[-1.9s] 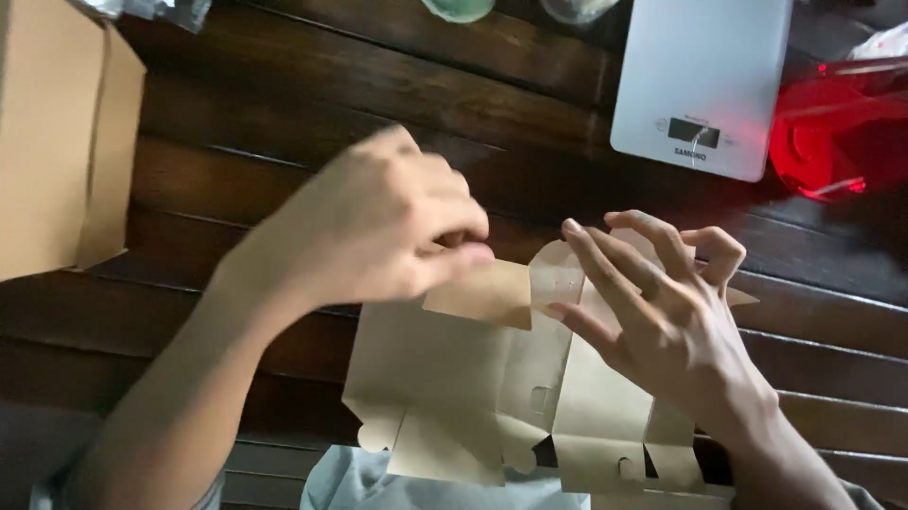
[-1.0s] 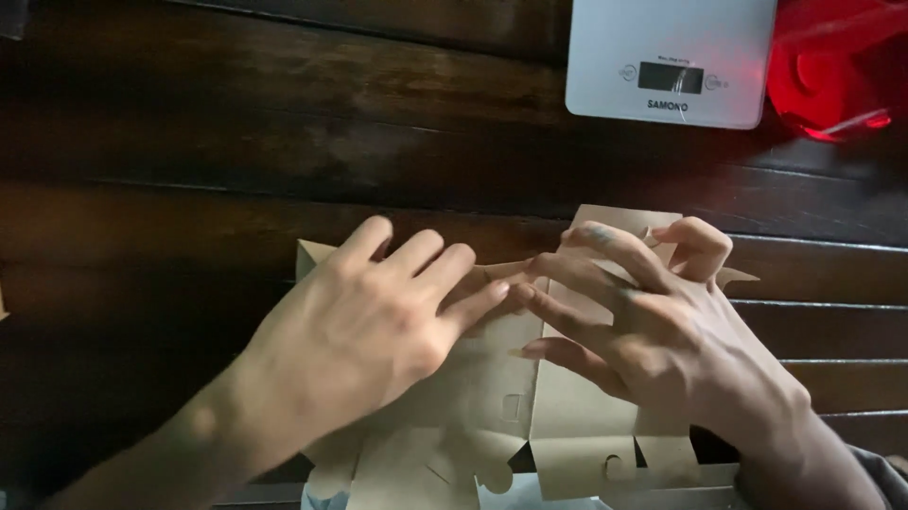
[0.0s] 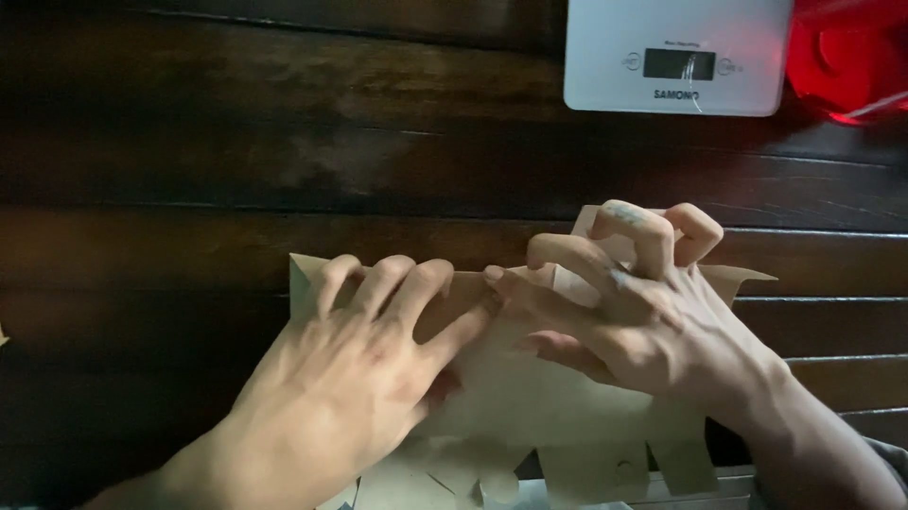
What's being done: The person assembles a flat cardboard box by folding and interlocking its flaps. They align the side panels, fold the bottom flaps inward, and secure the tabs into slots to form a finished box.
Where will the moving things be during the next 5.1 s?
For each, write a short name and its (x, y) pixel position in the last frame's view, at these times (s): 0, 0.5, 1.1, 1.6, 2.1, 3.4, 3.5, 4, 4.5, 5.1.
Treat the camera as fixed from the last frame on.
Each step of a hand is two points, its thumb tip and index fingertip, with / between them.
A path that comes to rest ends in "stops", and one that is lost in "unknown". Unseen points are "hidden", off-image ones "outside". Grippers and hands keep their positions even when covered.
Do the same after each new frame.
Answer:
flat brown cardboard box blank: (499, 368) (510, 365) (514, 365) (513, 366) (518, 367) (519, 366) (519, 365) (535, 370) (492, 341) (481, 337)
left hand: (431, 383)/(488, 305) (447, 395)/(492, 306) (454, 389)/(496, 298) (450, 391)/(505, 296) (455, 390)/(500, 298) (449, 388)/(511, 297) (443, 384)/(514, 295) (492, 354)/(495, 306) (471, 285)/(461, 269) (428, 294)/(523, 250)
right hand: (535, 331)/(503, 290) (555, 372)/(547, 268) (547, 368)/(575, 272) (529, 395)/(557, 276) (543, 383)/(566, 270) (557, 392)/(538, 271) (557, 386)/(541, 272) (571, 373)/(574, 275) (594, 282)/(629, 195) (584, 329)/(597, 280)

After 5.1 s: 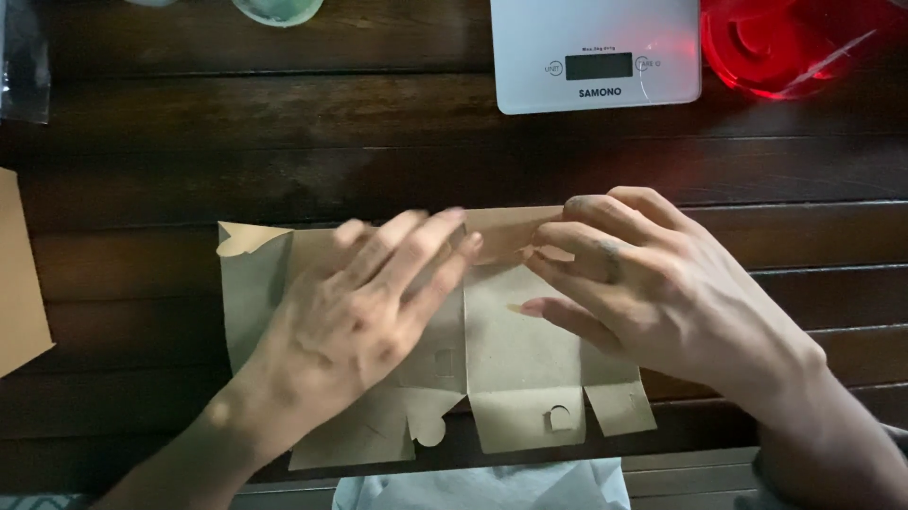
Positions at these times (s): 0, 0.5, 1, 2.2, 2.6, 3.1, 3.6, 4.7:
flat brown cardboard box blank: (436, 323) (441, 343) (436, 347) (443, 339) (445, 338) (446, 338) (448, 337) (441, 336)
left hand: (398, 293)/(468, 243) (443, 334)/(489, 288) (446, 339)/(481, 296) (436, 353)/(489, 296) (436, 351)/(489, 296) (435, 359)/(491, 296) (430, 365)/(496, 299) (418, 347)/(487, 289)
right hand: (524, 307)/(527, 261) (499, 332)/(498, 239) (485, 341)/(480, 241) (516, 355)/(529, 240) (532, 347)/(551, 238) (546, 335)/(577, 242) (554, 333)/(593, 242) (556, 309)/(576, 236)

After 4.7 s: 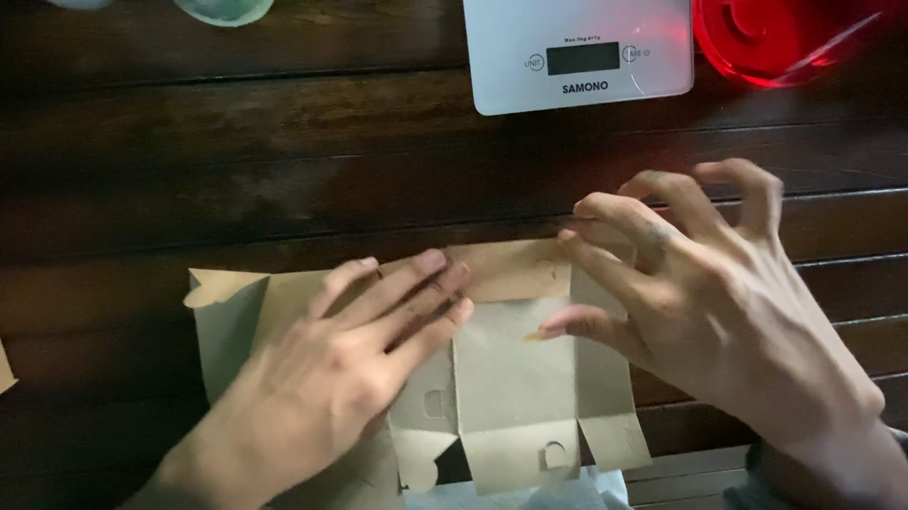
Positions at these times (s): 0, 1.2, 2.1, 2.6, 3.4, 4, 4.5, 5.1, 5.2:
flat brown cardboard box blank: (421, 356) (374, 348) (371, 330) (371, 326) (373, 326) (373, 335) (378, 331) stops
left hand: (400, 364)/(470, 301) (380, 330)/(412, 284) (393, 339)/(411, 306) (392, 343)/(412, 312) (393, 346)/(415, 309) (394, 362)/(415, 324) (402, 350)/(412, 311) (401, 341)/(414, 306) (396, 339)/(413, 292)
right hand: (542, 323)/(561, 244) (549, 245)/(534, 198) (540, 240)/(534, 211) (544, 231)/(553, 210) (542, 237)/(589, 218) (541, 247)/(586, 220) (541, 232)/(538, 204) (546, 234)/(569, 208) (545, 238)/(571, 207)

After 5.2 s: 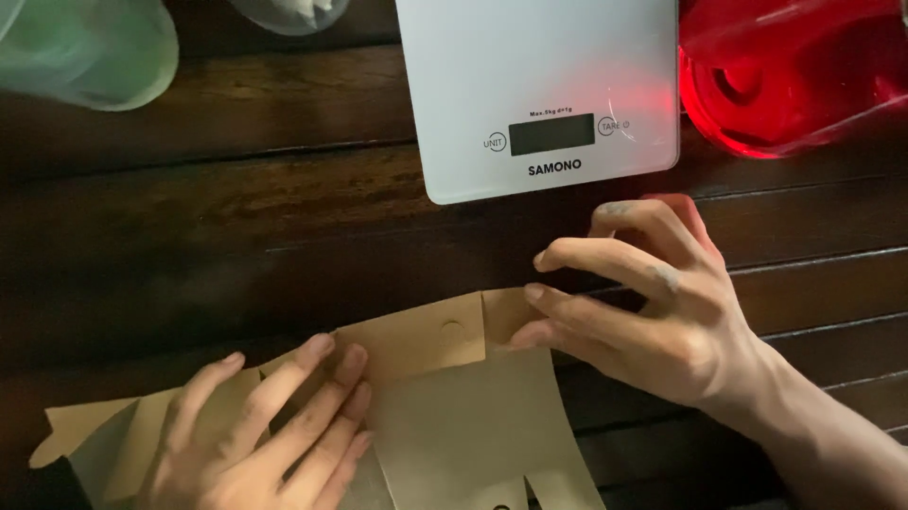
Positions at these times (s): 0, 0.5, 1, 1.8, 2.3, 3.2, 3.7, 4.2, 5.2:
flat brown cardboard box blank: (321, 450) (323, 469) (329, 502) (348, 504) (352, 483) outside outside outside (345, 471)
left hand: (348, 440)/(368, 379) (356, 436)/(367, 375) (339, 500)/(354, 411) (269, 456)/(304, 411) (299, 394)/(290, 381) (303, 416)/(300, 394) (385, 460)/(277, 360) (442, 456)/(364, 367) outside
right hand: (512, 328)/(540, 297) (501, 336)/(541, 307) (523, 349)/(546, 310) (534, 347)/(529, 318) (516, 375)/(494, 332) outside/(509, 506) outside outside outside/(507, 437)

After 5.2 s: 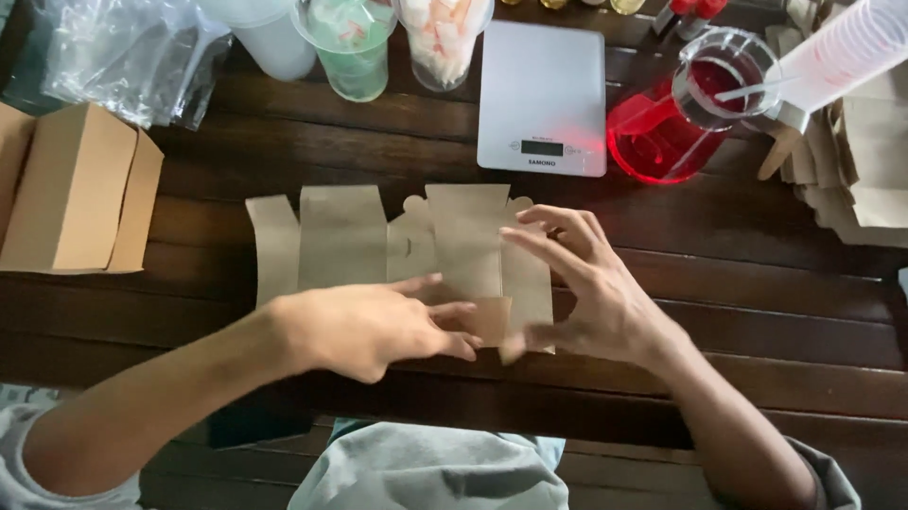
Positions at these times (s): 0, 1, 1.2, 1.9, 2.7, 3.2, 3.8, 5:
left hand: (380, 341)/(471, 359) (459, 387)/(445, 363) (471, 367)/(448, 352) (468, 329)/(484, 276) (452, 385)/(492, 317) (475, 348)/(496, 297) (491, 333)/(503, 291) (491, 325)/(504, 288)
right hand: (520, 343)/(501, 238) (506, 351)/(479, 286) (507, 333)/(478, 285) (523, 334)/(533, 203) (537, 343)/(514, 250) (520, 341)/(510, 241) (523, 297)/(523, 246) (533, 289)/(526, 235)

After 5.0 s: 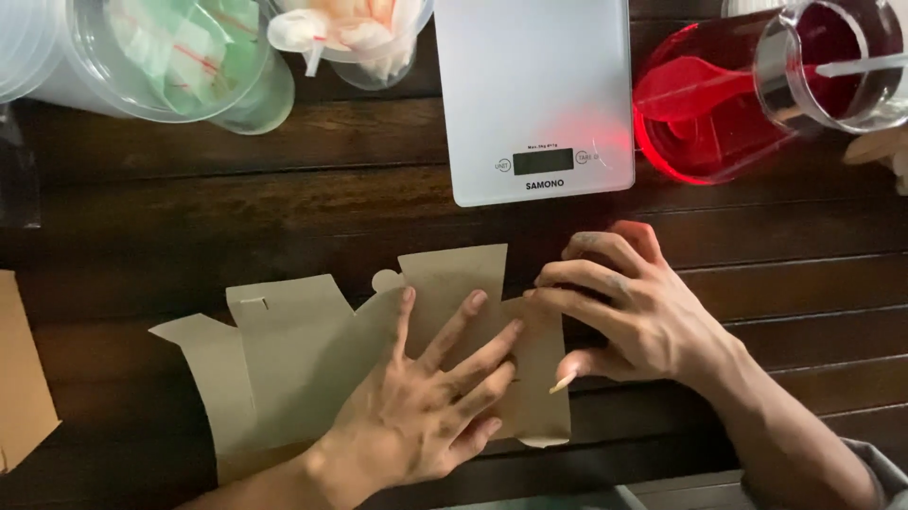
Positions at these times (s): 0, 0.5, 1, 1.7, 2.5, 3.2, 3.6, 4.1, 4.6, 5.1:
right hand: (552, 384)/(533, 294) (545, 390)/(518, 299) (544, 385)/(515, 299) (562, 380)/(539, 300) (557, 379)/(532, 302) stops

